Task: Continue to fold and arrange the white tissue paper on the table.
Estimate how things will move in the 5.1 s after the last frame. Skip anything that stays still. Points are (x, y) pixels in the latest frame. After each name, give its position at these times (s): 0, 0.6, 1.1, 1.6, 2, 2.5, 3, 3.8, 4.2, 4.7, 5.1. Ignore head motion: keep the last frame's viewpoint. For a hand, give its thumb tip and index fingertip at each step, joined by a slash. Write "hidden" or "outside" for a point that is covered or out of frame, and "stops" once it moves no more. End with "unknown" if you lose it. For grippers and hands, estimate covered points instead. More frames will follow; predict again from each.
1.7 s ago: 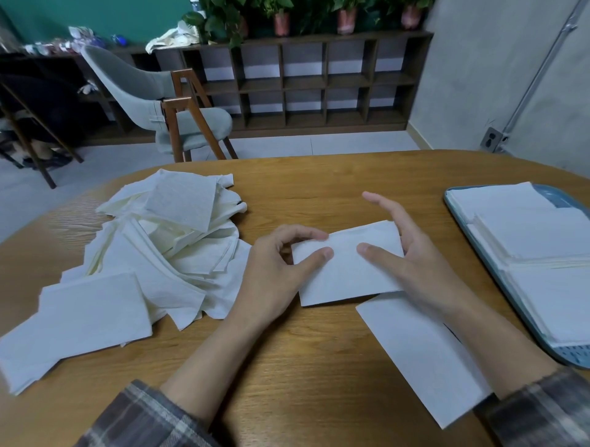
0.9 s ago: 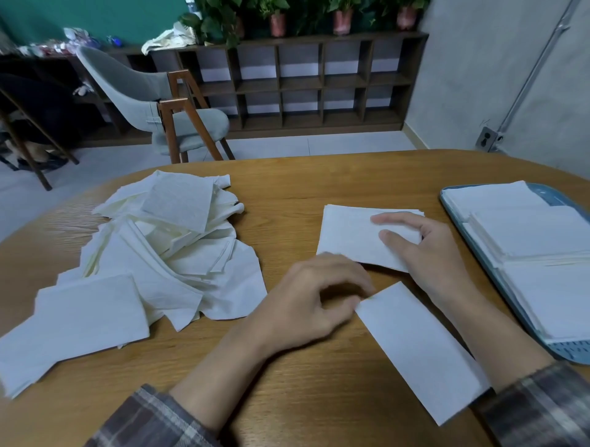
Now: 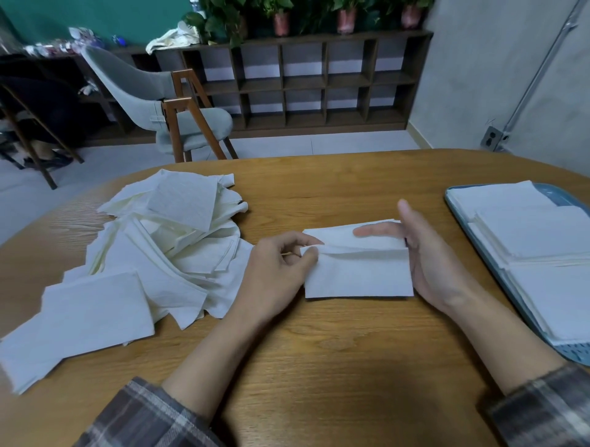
stack of white tissues: (355, 238) (354, 262) (355, 260) (354, 260) (359, 257) (382, 238) (385, 235) (363, 231) (364, 249) (357, 263) (351, 265)
white tissue sheet: (230, 281) (230, 281) (230, 281) (230, 281) (241, 288) (303, 299) (304, 287) (325, 292) (328, 293) (336, 280) (338, 282)
left hand: (314, 248)/(323, 251) (315, 244)/(318, 252) (321, 244)/(312, 230) (310, 262)/(308, 240) (256, 263)/(258, 245) (337, 264)/(335, 245) (310, 264)/(305, 259) (322, 255)/(325, 258) (326, 256)/(328, 257) (321, 255)/(321, 247) (314, 265)/(323, 258)
right hand: (386, 208)/(356, 236) (365, 241)/(355, 223) (372, 231)/(371, 191) (367, 250)/(354, 234) (373, 248)/(361, 232) (396, 231)/(385, 215) (400, 228)/(387, 212) (385, 245)/(361, 219) (353, 246)/(348, 263) (353, 251)/(345, 227) (355, 255)/(351, 213)

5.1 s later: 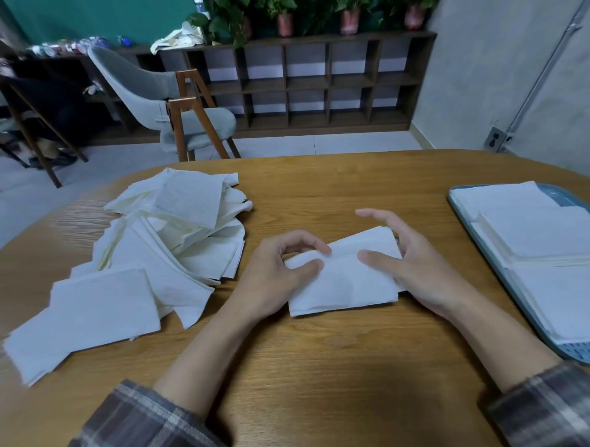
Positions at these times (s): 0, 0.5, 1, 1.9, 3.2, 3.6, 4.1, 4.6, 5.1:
stack of white tissues: (355, 263) (351, 274) (351, 269) (354, 256) (384, 234) (381, 228) (361, 237) (347, 246) (341, 268)
white tissue sheet: hidden hidden hidden hidden (335, 279) (349, 276) (346, 277) (345, 265) (341, 268)
white tissue sheet: hidden hidden hidden hidden (365, 283) (375, 279) (355, 327) stops
left hand: (318, 262)/(327, 256) (327, 260)/(337, 250) (322, 260)/(328, 247) (284, 252)/(278, 231) (343, 292)/(330, 268) (346, 297)/(342, 290) (327, 268)/(335, 275) (320, 245)/(320, 234) (325, 245)/(322, 233)
right hand: (359, 254)/(355, 212) (355, 255)/(356, 210) (358, 251)/(358, 207) (367, 252)/(356, 235) (399, 231)/(386, 211) (397, 227)/(385, 206) (378, 230)/(364, 221) (366, 240)/(360, 229) (353, 251)/(352, 210)

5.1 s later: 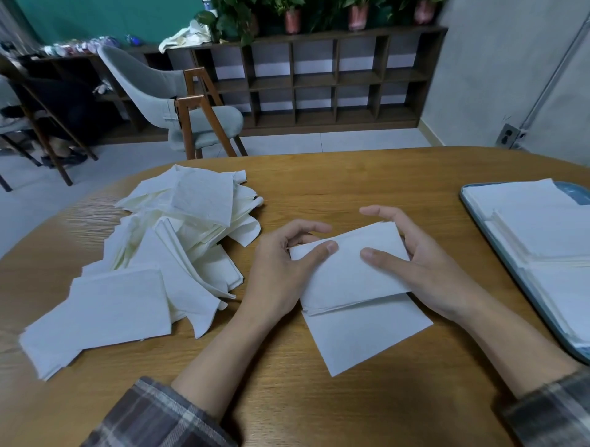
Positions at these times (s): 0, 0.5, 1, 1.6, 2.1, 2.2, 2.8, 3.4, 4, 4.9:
stack of white tissues: (351, 267) (361, 254) (374, 241) (377, 231) (365, 238) (368, 243) (356, 273) (355, 277) (351, 263) (382, 241)
white tissue sheet: (365, 330) (365, 330) (365, 330) (366, 288) (358, 286) (362, 299) (352, 278) hidden hidden hidden
white tissue sheet: (244, 230) (244, 230) (244, 230) (244, 230) (244, 230) (244, 230) (244, 230) (244, 230) (244, 230) (281, 241)
left hand: (335, 243)/(332, 231) (336, 240)/(326, 217) (345, 267)/(336, 224) (351, 273)/(351, 267) (347, 268)/(343, 245) (352, 282)/(351, 260) (338, 254)/(340, 246) (347, 258)/(343, 239) (327, 246)/(319, 226) (310, 257)/(306, 250)
right hand: (364, 249)/(363, 208) (380, 235)/(388, 192) (386, 237)/(372, 219) (388, 215)/(376, 211) (373, 243)/(363, 240) (375, 231)/(364, 238) (362, 248)/(354, 254) (359, 256)/(355, 210) (359, 263)/(348, 227) (394, 237)/(385, 219)

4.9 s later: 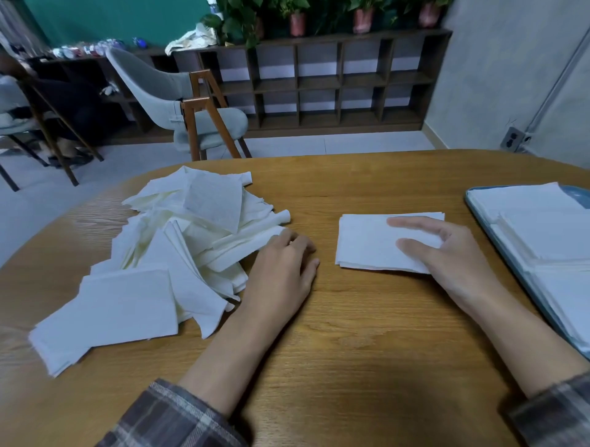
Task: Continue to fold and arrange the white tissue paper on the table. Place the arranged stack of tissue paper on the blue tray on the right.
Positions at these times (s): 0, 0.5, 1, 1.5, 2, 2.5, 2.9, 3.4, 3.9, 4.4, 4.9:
stack of white tissues: (387, 242) (400, 238) (387, 233) (362, 265) (360, 271) (365, 268) (372, 256) (367, 271) (388, 269) (517, 273) (572, 286)
white tissue sheet: (288, 241) (315, 248) (362, 278) (358, 267) (361, 272) hidden hidden hidden hidden hidden hidden
left hand: (315, 258)/(311, 251) (344, 277)/(356, 273) (344, 263)/(352, 261) (342, 250)/(342, 239) (341, 251)/(340, 243) (337, 242)/(333, 230) (347, 255)/(349, 231) (335, 248)/(344, 235) (370, 280)/(380, 253) (547, 318)/(539, 270) outside
right hand: (399, 238)/(391, 221) (411, 233)/(399, 215) (396, 227)/(386, 213) (376, 246)/(363, 240) (372, 247)/(367, 212) (376, 245)/(376, 203) (384, 247)/(404, 193) (377, 256)/(409, 202) (416, 283)/(407, 256) outside outside

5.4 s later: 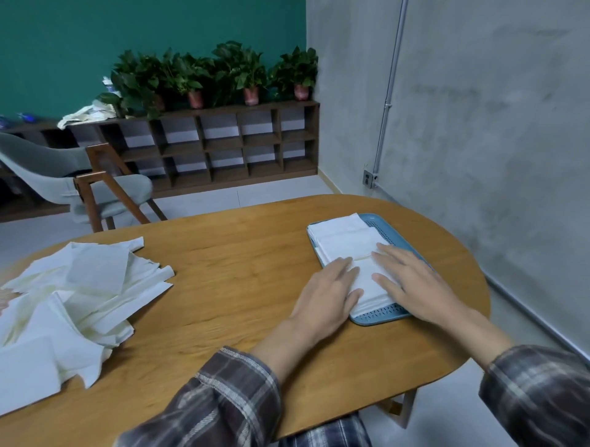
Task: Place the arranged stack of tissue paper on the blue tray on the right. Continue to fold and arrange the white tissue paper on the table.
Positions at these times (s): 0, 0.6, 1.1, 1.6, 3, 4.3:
stack of white tissues: (371, 281) (369, 284) (382, 279) stops
loose pile of white tissues: (66, 315) (66, 315) (66, 315) (66, 315) (130, 299) (120, 299)
left hand: (359, 288)/(354, 268) (359, 291)/(351, 269) (265, 275)/(267, 259) (71, 306)/(62, 287) (188, 288)/(183, 284) (190, 273)/(196, 274)
right hand: (375, 276)/(374, 252) (375, 277)/(372, 253) (291, 269)/(287, 248) (140, 298)/(139, 275) (221, 280)/(220, 274) (220, 279)/(217, 268)

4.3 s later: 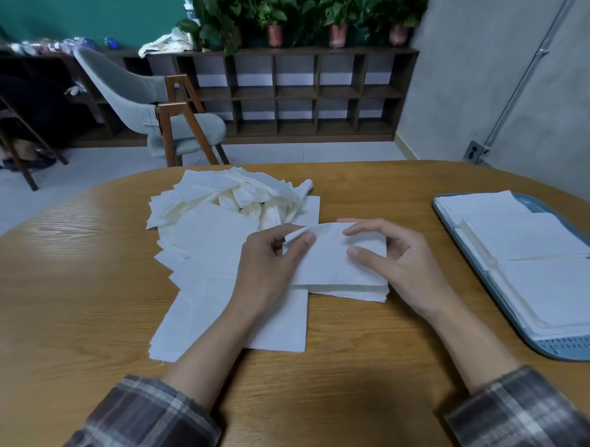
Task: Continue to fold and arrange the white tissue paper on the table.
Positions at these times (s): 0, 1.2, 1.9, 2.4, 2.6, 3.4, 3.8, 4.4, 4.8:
thin stack of white tissues: (335, 253) (357, 240) (355, 240) (339, 249) (336, 259) (336, 271) (350, 247) (348, 237) (336, 257)
white tissue sheet: (348, 291) (344, 309) (346, 310) (332, 264) (334, 266) hidden hidden hidden hidden
white tissue sheet: hidden hidden hidden (346, 317) (346, 317) (346, 317) (346, 317) (343, 288) (337, 268)
left hand: (309, 233)/(315, 236) (326, 275)/(326, 274) (331, 276)/(332, 275) (317, 241)/(316, 236) (324, 244)/(318, 230) (314, 240)/(310, 245) (323, 264)/(318, 245) (326, 266)/(329, 265) (325, 250)/(319, 245)
right hand: (351, 250)/(347, 235) (369, 237)/(359, 227) (366, 235)/(354, 228) (349, 242)/(347, 245) (349, 242)/(348, 244) (349, 243)/(349, 246) (371, 239)/(357, 236) (366, 225)/(353, 228) (349, 247)/(345, 247)

